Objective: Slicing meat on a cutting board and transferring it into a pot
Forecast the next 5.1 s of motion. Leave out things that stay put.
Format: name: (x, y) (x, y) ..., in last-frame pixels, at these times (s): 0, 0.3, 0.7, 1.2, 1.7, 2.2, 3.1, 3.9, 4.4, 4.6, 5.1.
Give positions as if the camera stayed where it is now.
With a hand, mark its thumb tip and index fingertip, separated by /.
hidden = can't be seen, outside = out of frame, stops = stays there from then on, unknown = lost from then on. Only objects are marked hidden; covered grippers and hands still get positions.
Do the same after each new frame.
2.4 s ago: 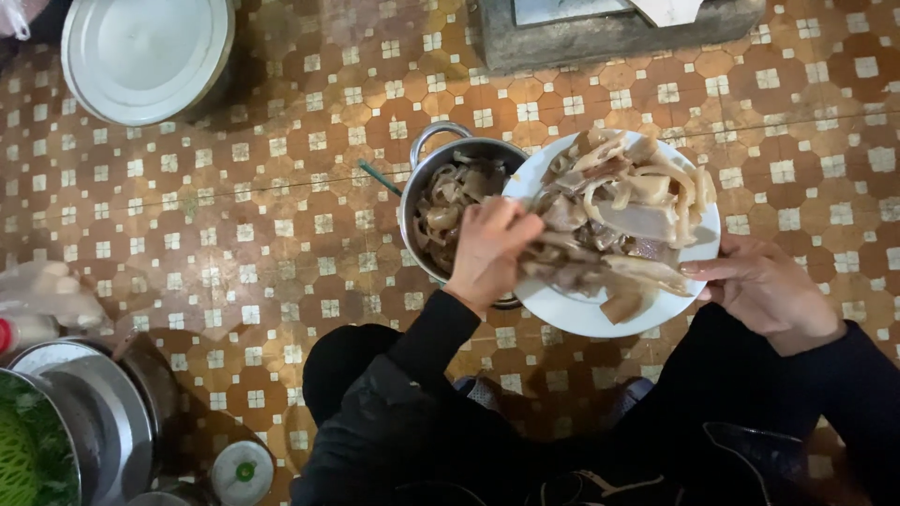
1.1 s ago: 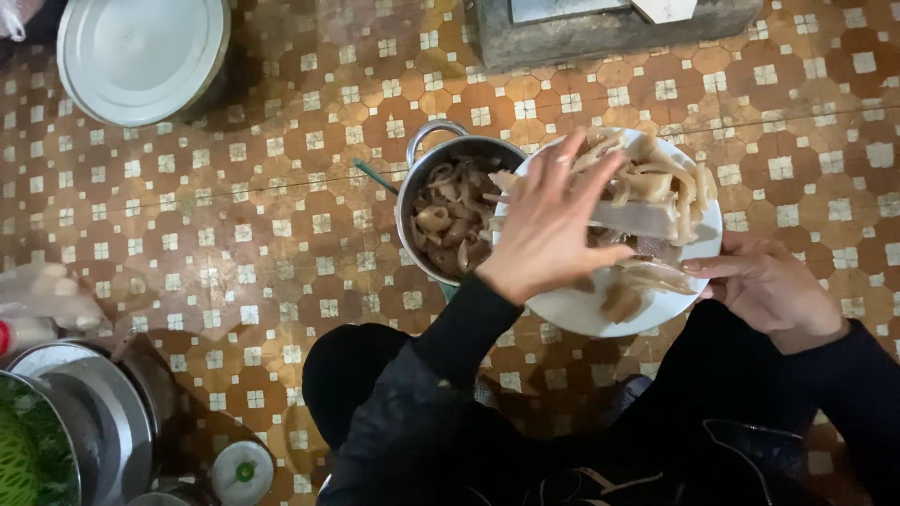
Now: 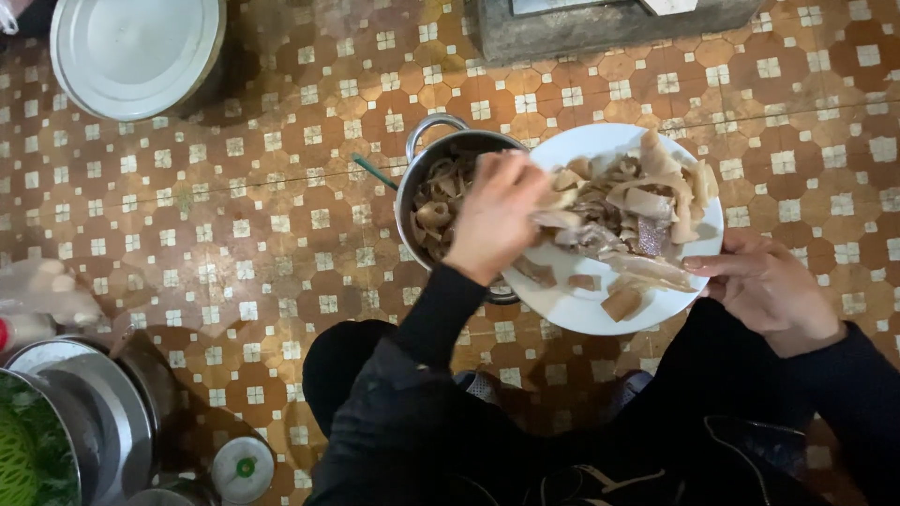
white round plate: (612, 229) (610, 228) (614, 226) (613, 227) (612, 226) (612, 228) (635, 234) (626, 239) (622, 237) (621, 238) (609, 236)
pile of sliced cooked meat: (619, 214) (614, 214) (620, 213) (621, 213) (608, 207) (607, 213) (617, 219) (620, 220) (603, 211) (594, 211) (578, 206)
left hand: (524, 200)/(539, 189) (459, 231)/(470, 169) (493, 192)/(492, 186) (479, 182)/(480, 159) (670, 280)/(701, 187) (634, 224)/(656, 206) (490, 173)/(479, 185) (558, 205)/(560, 175) (728, 289)/(746, 219) (713, 309)/(718, 229) (651, 260)/(651, 252)
right hand: (690, 262)/(687, 255) (742, 249)/(722, 275) (726, 250)/(705, 251) (697, 261)/(679, 249) (718, 258)/(703, 254) (712, 265)/(711, 263) (755, 267)/(736, 270) (712, 270)/(692, 258) (716, 271)/(705, 266) (712, 270)/(700, 258) (694, 266)/(690, 250)

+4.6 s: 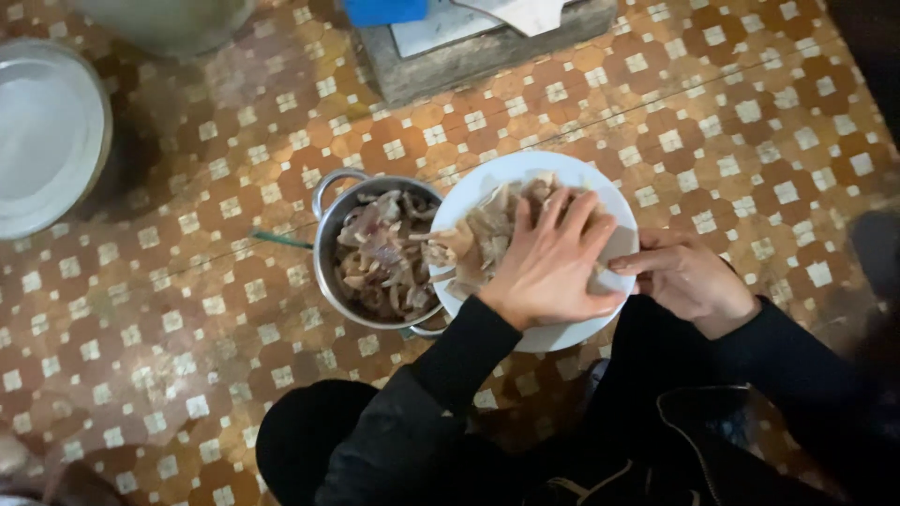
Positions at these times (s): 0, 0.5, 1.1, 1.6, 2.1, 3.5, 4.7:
white round plate: (534, 250) (522, 253) (504, 238) (524, 234) (542, 237) (528, 248) (525, 254)
pile of sliced cooked meat: (503, 232) (487, 230) (404, 246) (363, 248) (361, 263) (349, 273) (349, 273)
left hand: (624, 300)/(610, 226) (559, 268)/(557, 261) (480, 251)/(479, 252) (403, 229)/(397, 222) (401, 220)/(391, 197) (360, 207)/(385, 241) (485, 239)/(485, 245)
right hand: (617, 262)/(605, 253) (600, 264)/(594, 249) (578, 252)/(565, 243) (615, 243)/(601, 236) (626, 249)/(611, 234) (603, 258)/(595, 252) (607, 261)/(604, 261)

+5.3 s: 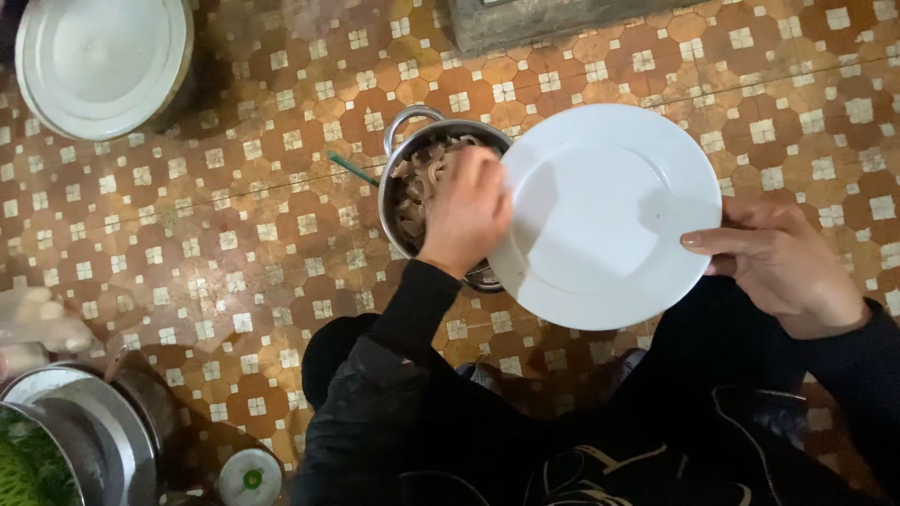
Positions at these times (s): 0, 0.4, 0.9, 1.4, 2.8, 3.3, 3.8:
white round plate: (602, 216) (631, 202) (579, 188) (638, 175) outside hidden hidden
left hand: (513, 188)/(501, 188) (452, 150)/(468, 139) (409, 151)/(427, 104) (492, 206)/(463, 156) (532, 217)/(457, 146) unknown
right hand: (687, 236)/(675, 228) (727, 228)/(760, 231) (671, 219)/(662, 203) (724, 203)/(726, 186) outside unknown

